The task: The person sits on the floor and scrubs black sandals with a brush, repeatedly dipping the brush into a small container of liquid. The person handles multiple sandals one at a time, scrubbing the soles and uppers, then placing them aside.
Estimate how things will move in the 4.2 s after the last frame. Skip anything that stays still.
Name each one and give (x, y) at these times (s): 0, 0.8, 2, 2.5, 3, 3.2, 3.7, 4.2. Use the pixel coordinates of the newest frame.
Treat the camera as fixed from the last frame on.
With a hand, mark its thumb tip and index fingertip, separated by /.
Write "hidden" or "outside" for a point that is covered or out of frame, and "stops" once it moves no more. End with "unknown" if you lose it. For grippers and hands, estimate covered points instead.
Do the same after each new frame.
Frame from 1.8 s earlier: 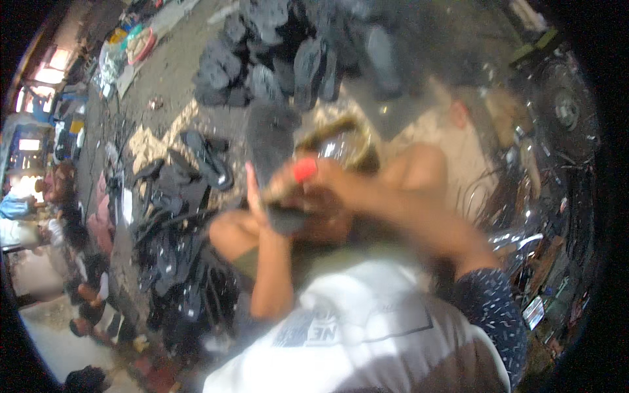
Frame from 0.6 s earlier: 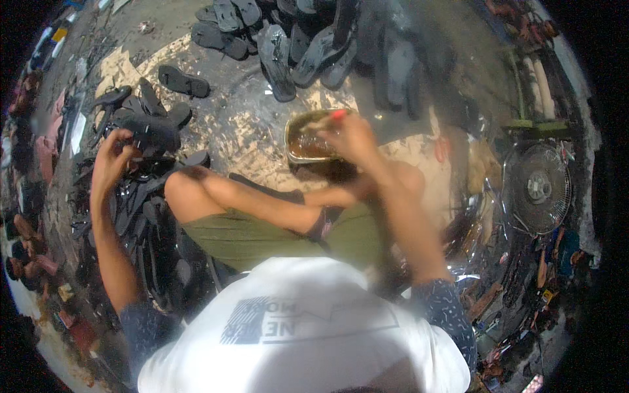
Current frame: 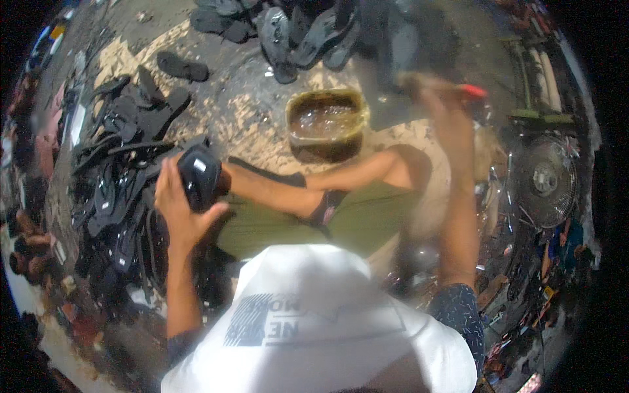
wooden brush with red-tipped handle: (437, 86) (276, 94) (344, 131) (311, 78) (365, 138) (429, 121) (444, 140) (323, 108)
black sandal: (200, 177) (248, 180) (277, 107) (289, 122) (277, 76) outside hidden hidden
black sandal: (183, 67) (183, 67) (183, 67) (183, 67) (183, 67) (183, 67) (184, 65) (147, 145)
left hand: (213, 198)/(177, 165) (187, 164)/(229, 138) (237, 102)/(274, 97) (246, 103)/(281, 93) (250, 65)/(278, 61) outside (186, 52)/(178, 52) (126, 143)/(125, 121)
right hand: (422, 93)/(425, 88) (250, 136)/(253, 113) (332, 130)/(332, 120) (295, 113)/(296, 95) (353, 160)/(350, 143) (404, 128)/(410, 114) (419, 133)/(419, 131) (326, 118)/(336, 108)

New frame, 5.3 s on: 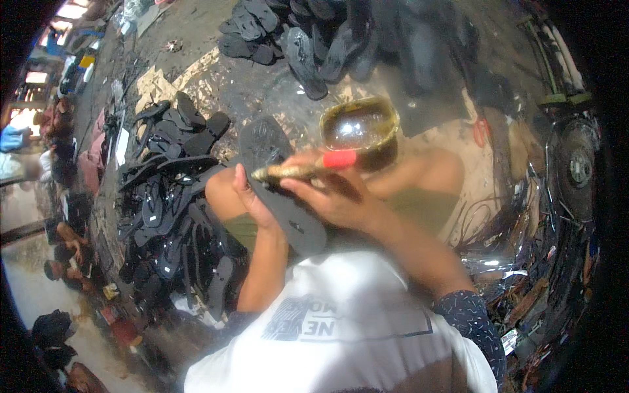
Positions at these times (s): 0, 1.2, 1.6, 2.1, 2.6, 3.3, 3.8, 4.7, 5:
wooden brush with red-tipped handle: (303, 168) (414, 108) (343, 124) (317, 137) (341, 165) (471, 124) (452, 105) (465, 83) (370, 94)
black sandal: (282, 185) (286, 183) (292, 132) (291, 126) (295, 124) hidden hidden hidden hidden
black sandal: hidden hidden hidden hidden hidden hidden (188, 165) (242, 191) (254, 191)
left hand: (235, 172)/(263, 150) (257, 189)/(290, 178) (258, 129)/(291, 116) (258, 121)/(294, 106) (273, 108)/(307, 103) (297, 35)/(309, 51) (179, 161)/(170, 178) (251, 216)/(217, 185) (220, 184)/(239, 164)
right hand: (293, 173)/(289, 155) (407, 112)/(409, 104) (323, 150)/(324, 132) (304, 153)/(297, 143) (328, 193)/(322, 165) (443, 121)/(441, 115) (433, 104)/(432, 104) (444, 93)/(446, 81) (339, 110)/(335, 104)

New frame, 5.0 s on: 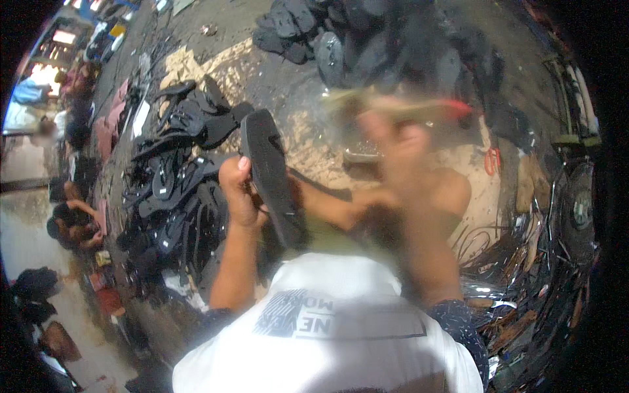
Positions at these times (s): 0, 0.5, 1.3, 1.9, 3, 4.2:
wooden brush with red-tipped handle: (398, 106) (329, 148) (349, 129) (416, 99) (358, 151) (494, 143)
black sandal: (273, 177) (298, 174) (311, 175) (304, 195) (308, 105) hidden
left hand: (242, 164)/(264, 150) (255, 159)/(277, 155) (271, 157)/(304, 142) (276, 193)/(305, 184) (279, 93)/(319, 90) (220, 119)/(220, 114)
right hand: (368, 115)/(365, 109) (310, 165)/(307, 146) (328, 149)/(328, 133) (400, 109)/(402, 103) (335, 162)/(338, 142) (483, 140)/(481, 161)

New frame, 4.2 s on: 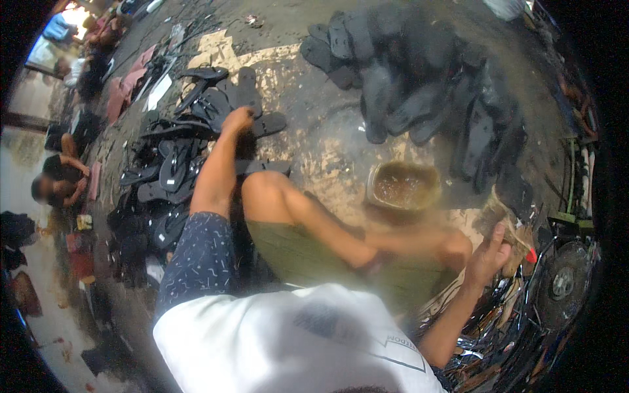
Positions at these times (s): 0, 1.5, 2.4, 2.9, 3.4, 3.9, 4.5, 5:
wooden brush with red-tipped handle: (509, 229) (521, 197) (397, 184) (418, 166) (470, 174) (429, 196) (396, 219) (506, 263)
black sandal: (258, 126) (289, 195) (357, 226) (353, 226) (334, 224) (401, 179) (408, 170) (456, 220)
left hand: (252, 117)/(253, 112) (293, 219)/(269, 176) (309, 196)/(342, 194) (314, 193)/(345, 187) (314, 219)/(336, 218) (358, 148)/(390, 153) (356, 136)/(386, 145) (440, 178)/(449, 196)
right hand: (502, 224)/(493, 240) (511, 195)/(513, 186) (371, 197)/(375, 179) (396, 180)/(401, 167) (445, 183)/(448, 171) (408, 202)/(410, 187) (377, 230)/(380, 216) (485, 263)/(493, 247)

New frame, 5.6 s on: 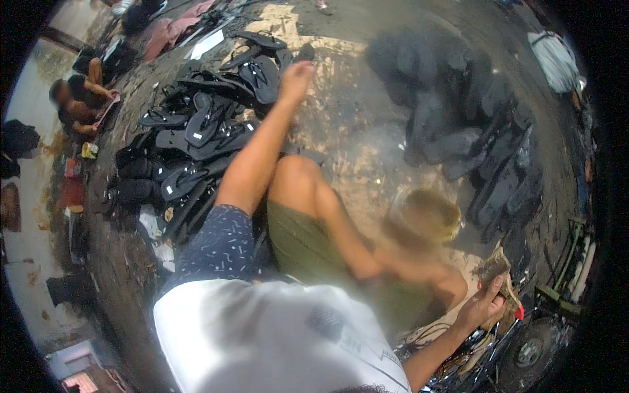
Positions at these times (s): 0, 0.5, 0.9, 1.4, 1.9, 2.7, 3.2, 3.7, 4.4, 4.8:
wooden brush with red-tipped handle: (503, 282) (483, 236) (460, 217) (440, 220) (451, 198) (479, 219) (463, 217) (407, 246) (510, 337) (506, 304)
black sandal: (262, 79) (257, 63) (307, 180) (376, 229) (384, 239) (356, 219) (406, 192) (397, 172) (481, 229) hidden
left hand: (316, 69)/(310, 65) (269, 66)/(260, 68) (291, 193)/(292, 167) (356, 189)/(382, 192) (357, 201)/(391, 204) (347, 218)/(356, 204) (399, 187)/(416, 182) (370, 147)/(405, 157) (481, 213)/(486, 220) (446, 154)/(447, 167)
right hand: (500, 280)/(492, 279) (459, 244)/(472, 232) (444, 217)/(449, 210) (432, 220)/(434, 209) (424, 205)/(434, 193) (472, 230)/(474, 220) (441, 212)/(452, 197) (386, 255)/(391, 228) (504, 326)/(513, 320) (499, 296)/(490, 291)

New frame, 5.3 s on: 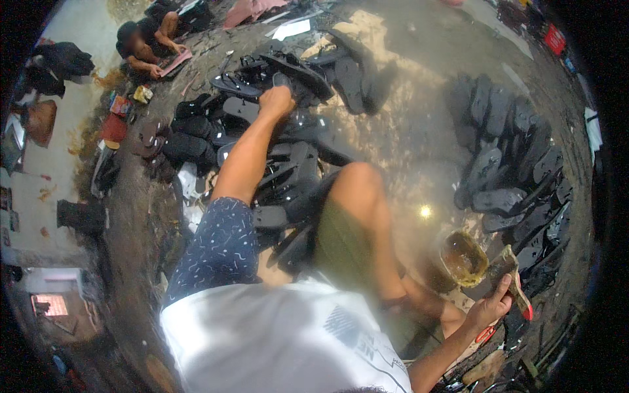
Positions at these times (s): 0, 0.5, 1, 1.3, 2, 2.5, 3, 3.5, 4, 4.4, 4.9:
wooden brush with red-tipped handle: (513, 283) (468, 251) (529, 318) (525, 286) (475, 240) (459, 241) (511, 299) (447, 285) (452, 295) (505, 338) (513, 306)
black sandal: (281, 95) (318, 150) (343, 198) (367, 218) (403, 256) (384, 268) (436, 213) (460, 218) (445, 223) hidden hidden
left hand: (292, 103)/(282, 98) (310, 132)/(306, 116) (368, 228)/(356, 172) (374, 209)/(385, 182) (390, 223)/(417, 225) (367, 242)/(397, 256) (428, 193)/(442, 208) (453, 193)/(473, 214) (450, 193)/(460, 214) (491, 124)/(484, 126) (379, 97)/(365, 93)
right hand: (508, 277)/(499, 280) (467, 257)/(473, 250) (522, 308)/(527, 301) (514, 274)/(506, 276) (446, 245)/(461, 236) (454, 250)/(461, 247) (504, 293)/(502, 288) (429, 279)/(443, 274) (437, 296)/(444, 284) (497, 326)/(498, 323) (509, 299)/(499, 304)

